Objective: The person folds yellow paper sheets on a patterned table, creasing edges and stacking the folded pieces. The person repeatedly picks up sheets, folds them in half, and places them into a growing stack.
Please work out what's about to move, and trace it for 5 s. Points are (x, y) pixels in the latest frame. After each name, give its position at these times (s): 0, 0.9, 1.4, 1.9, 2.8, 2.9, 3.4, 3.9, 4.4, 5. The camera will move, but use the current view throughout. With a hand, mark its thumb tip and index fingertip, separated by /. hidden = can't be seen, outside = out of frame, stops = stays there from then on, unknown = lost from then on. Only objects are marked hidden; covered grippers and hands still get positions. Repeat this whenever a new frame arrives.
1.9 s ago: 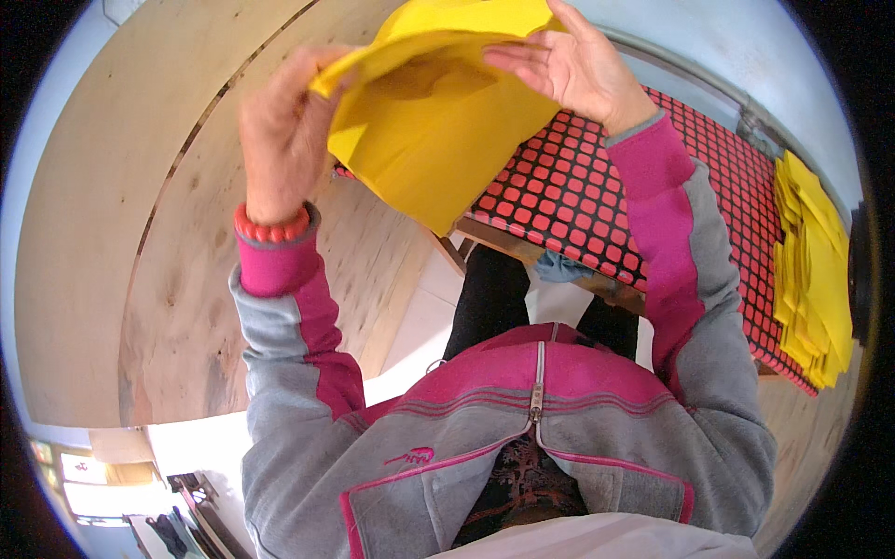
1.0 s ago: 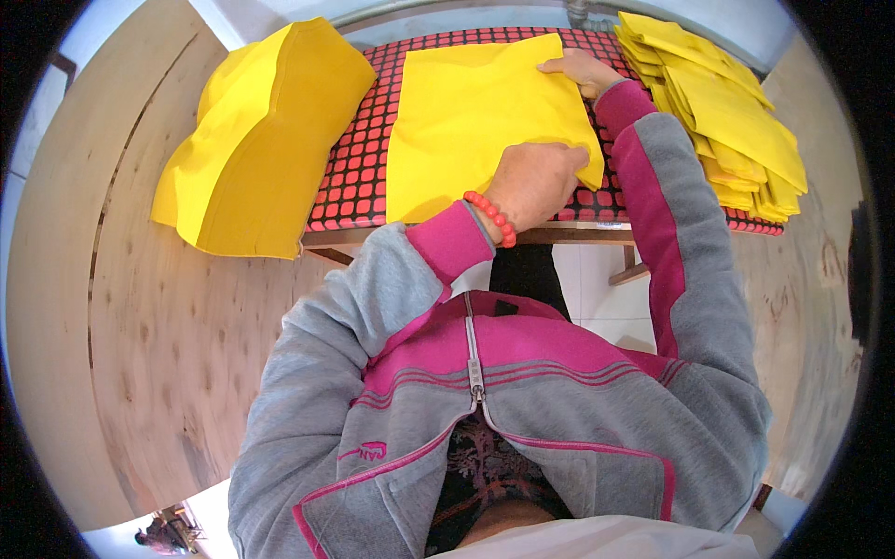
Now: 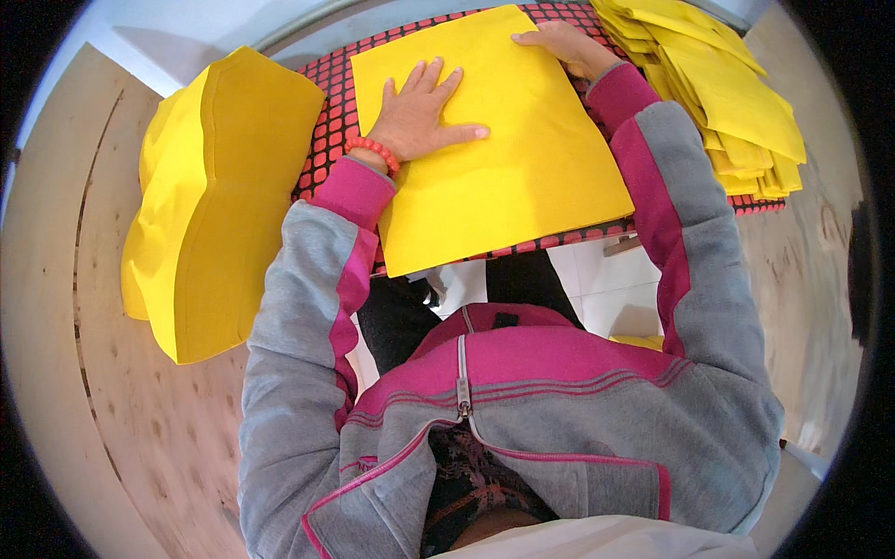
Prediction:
yellow paper sheet: (487, 140) (494, 137) (493, 138) (498, 134) (506, 138) (505, 139) (502, 138) (502, 127) stops
right hand: (508, 38)/(507, 46) (502, 27)/(501, 17) (518, 58)/(518, 44) (558, 79)/(563, 87) (593, 114)/(601, 111) (592, 117)/(597, 110) (607, 139)/(634, 152) (531, 31)/(529, 49) (535, 49)/(537, 34) (547, 50)/(549, 35)

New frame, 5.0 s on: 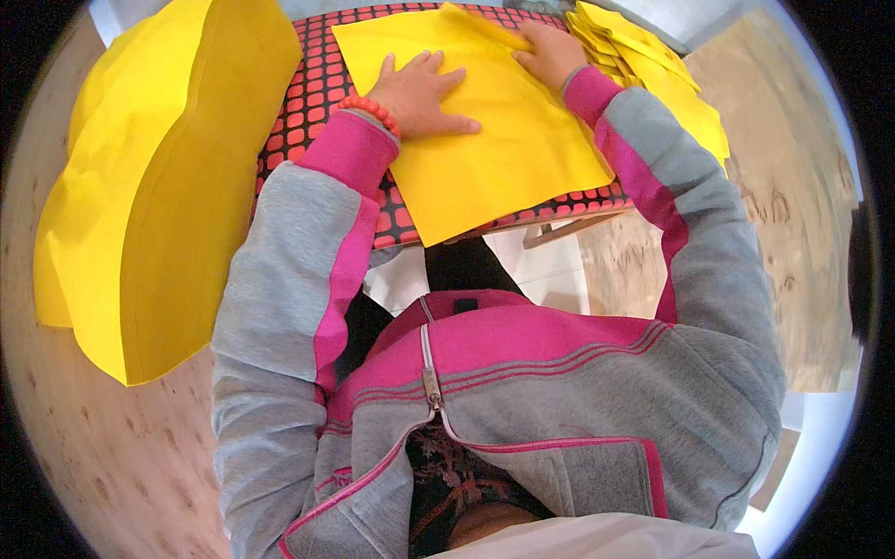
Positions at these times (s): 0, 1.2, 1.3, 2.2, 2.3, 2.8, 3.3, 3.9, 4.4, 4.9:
yellow paper sheet: (468, 115) (478, 120) (476, 116) (471, 109) (471, 113) (479, 109) (490, 83) (418, 125) (463, 121) (494, 152)
left hand: (471, 131)/(458, 73) (462, 133)/(452, 72) (461, 134)/(450, 72) (469, 136)/(457, 73) (470, 137)/(458, 74) (465, 139)/(453, 79) (452, 105)/(430, 50) (525, 194)/(518, 144) (481, 167)/(478, 154) (448, 211)/(462, 184)
right hand: (516, 52)/(519, 39) (560, 88)/(551, 102) (560, 88)/(551, 102) (511, 44)/(512, 30) (510, 51)/(509, 33) (525, 36)/(521, 50) (546, 50)/(542, 59) (532, 103)/(521, 97) (536, 124)/(521, 119) (536, 219)/(538, 186)

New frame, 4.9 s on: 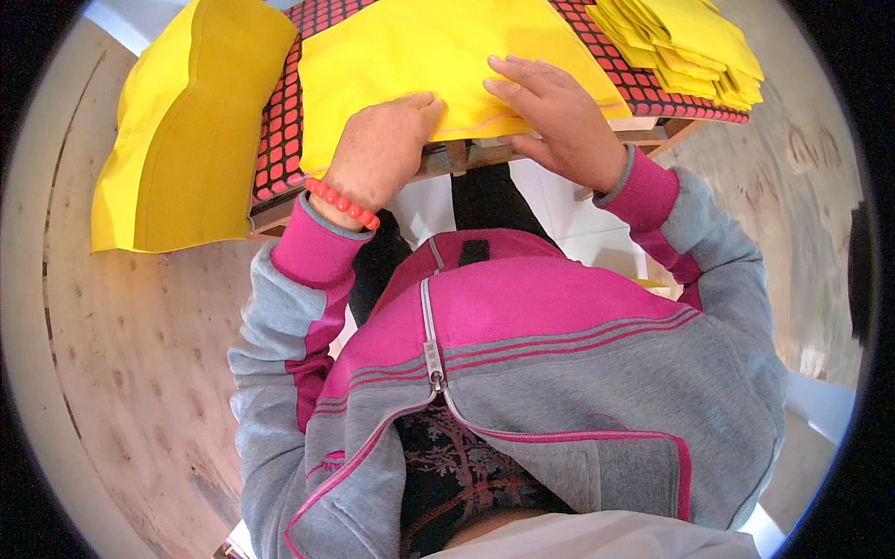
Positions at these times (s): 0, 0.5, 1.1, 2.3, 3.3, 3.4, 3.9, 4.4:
yellow paper sheet: (450, 67) (431, 72) (430, 55) (435, 49) (427, 58) (419, 56) (424, 59) (432, 52)
left hand: (417, 128)/(434, 104) (331, 164)/(348, 129) (309, 109)/(318, 107) (306, 106)/(291, 83) (432, 112)/(419, 57) (489, 132)/(479, 65) (500, 136)/(479, 67) (495, 142)/(463, 67)
right hand: (512, 127)/(498, 90) (546, 109)/(517, 81) (575, 50)/(567, 43) (549, 32)/(559, 8) (562, 44)/(567, 17) (565, 46)/(568, 19) (565, 45)/(569, 18) (562, 38)/(568, 9)

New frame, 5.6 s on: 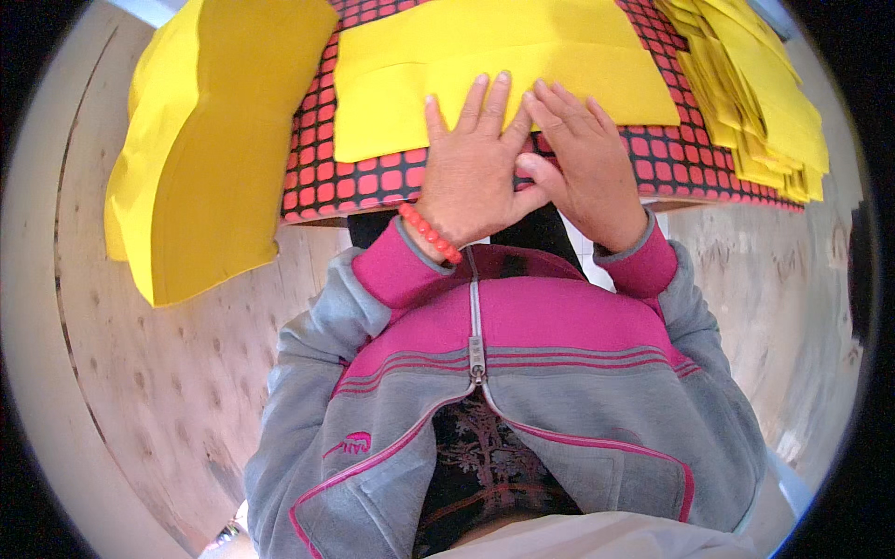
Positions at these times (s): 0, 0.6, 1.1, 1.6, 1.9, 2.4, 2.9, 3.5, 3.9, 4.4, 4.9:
yellow paper sheet: (501, 70) (492, 72) (509, 63) (494, 67) (493, 65) (512, 61) (514, 59) (552, 87) (530, 132) (514, 178) (518, 107)
left hand: (552, 187)/(525, 97) (447, 184)/(384, 120) (540, 171)/(531, 97) (393, 168)/(350, 108) (510, 177)/(507, 101) (411, 159)/(395, 98) (458, 123)/(500, 86) (424, 82)/(414, 43) (463, 173)/(509, 186) (422, 215)/(453, 188) (414, 54)/(429, 31)
right hand: (527, 160)/(540, 98) (543, 156)/(558, 97) (548, 142)/(545, 97) (645, 140)/(660, 100) (532, 154)/(534, 99) (646, 142)/(670, 109) (565, 125)/(574, 75) (629, 203)/(634, 190) (517, 253)/(527, 249) (624, 162)/(640, 99) (489, 176)/(490, 164)

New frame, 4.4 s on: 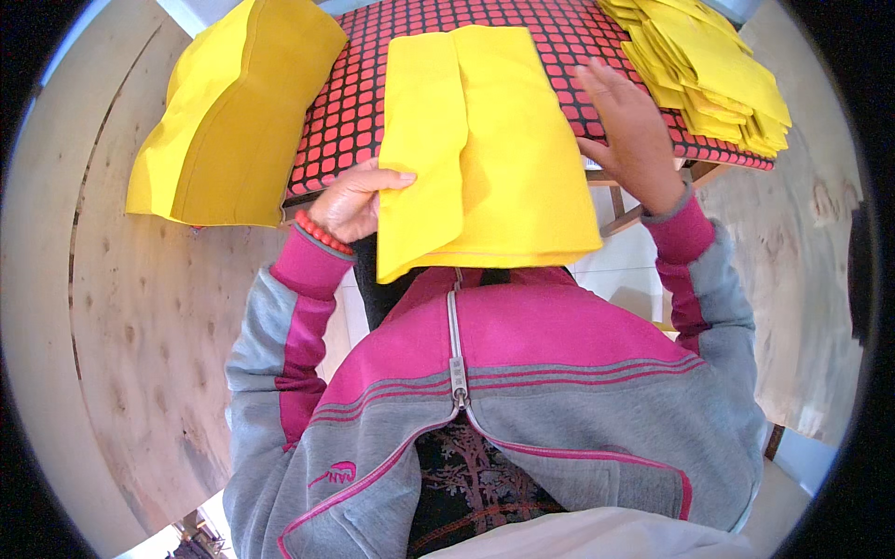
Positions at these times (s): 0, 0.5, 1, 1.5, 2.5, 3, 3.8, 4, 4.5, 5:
yellow paper sheet: (482, 147) (487, 99) (472, 97) (458, 102) (473, 92) (469, 81) (464, 75) (461, 74) (464, 76) (464, 89)
left hand: (407, 175)/(434, 161) (405, 66)/(417, 50) (444, 146)/(435, 105) (417, 178)/(422, 122) (364, 164)/(373, 139) (362, 149)/(363, 130) (348, 110)/(349, 99) (345, 114)/(341, 108) (344, 115)/(327, 92) (443, 109)/(437, 64)
right hand: (573, 124)/(570, 64) (461, 144)/(461, 135) (475, 144)/(468, 124) (497, 138)/(486, 123) (610, 104)/(596, 87) (597, 80)/(584, 67) (592, 62)/(584, 54) (588, 57)/(588, 57) (589, 62)/(589, 47) (589, 61)/(588, 35)

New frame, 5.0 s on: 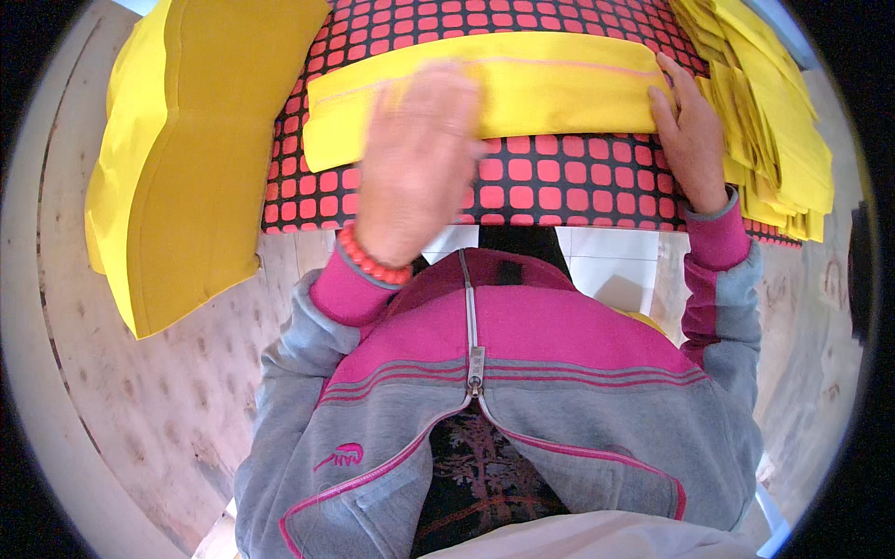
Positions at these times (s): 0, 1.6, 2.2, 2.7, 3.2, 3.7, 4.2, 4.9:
yellow paper sheet: (487, 87) (533, 86) (489, 86) (483, 93) (479, 95) (493, 91) (502, 75) (516, 75)
left hand: (463, 143)/(464, 82) (537, 152)/(542, 79) (546, 151)/(553, 83) (465, 178)/(438, 137) (453, 200)/(424, 134) (531, 99)/(512, 40) (520, 111)/(506, 51) (403, 75)/(373, 32)
right hand: (654, 90)/(661, 54) (617, 150)/(644, 141) (581, 93)/(587, 57) (560, 99)/(564, 47) (556, 108)/(564, 47) (556, 105)/(560, 46) (467, 35)/(475, 18) (612, 35)/(618, 9)

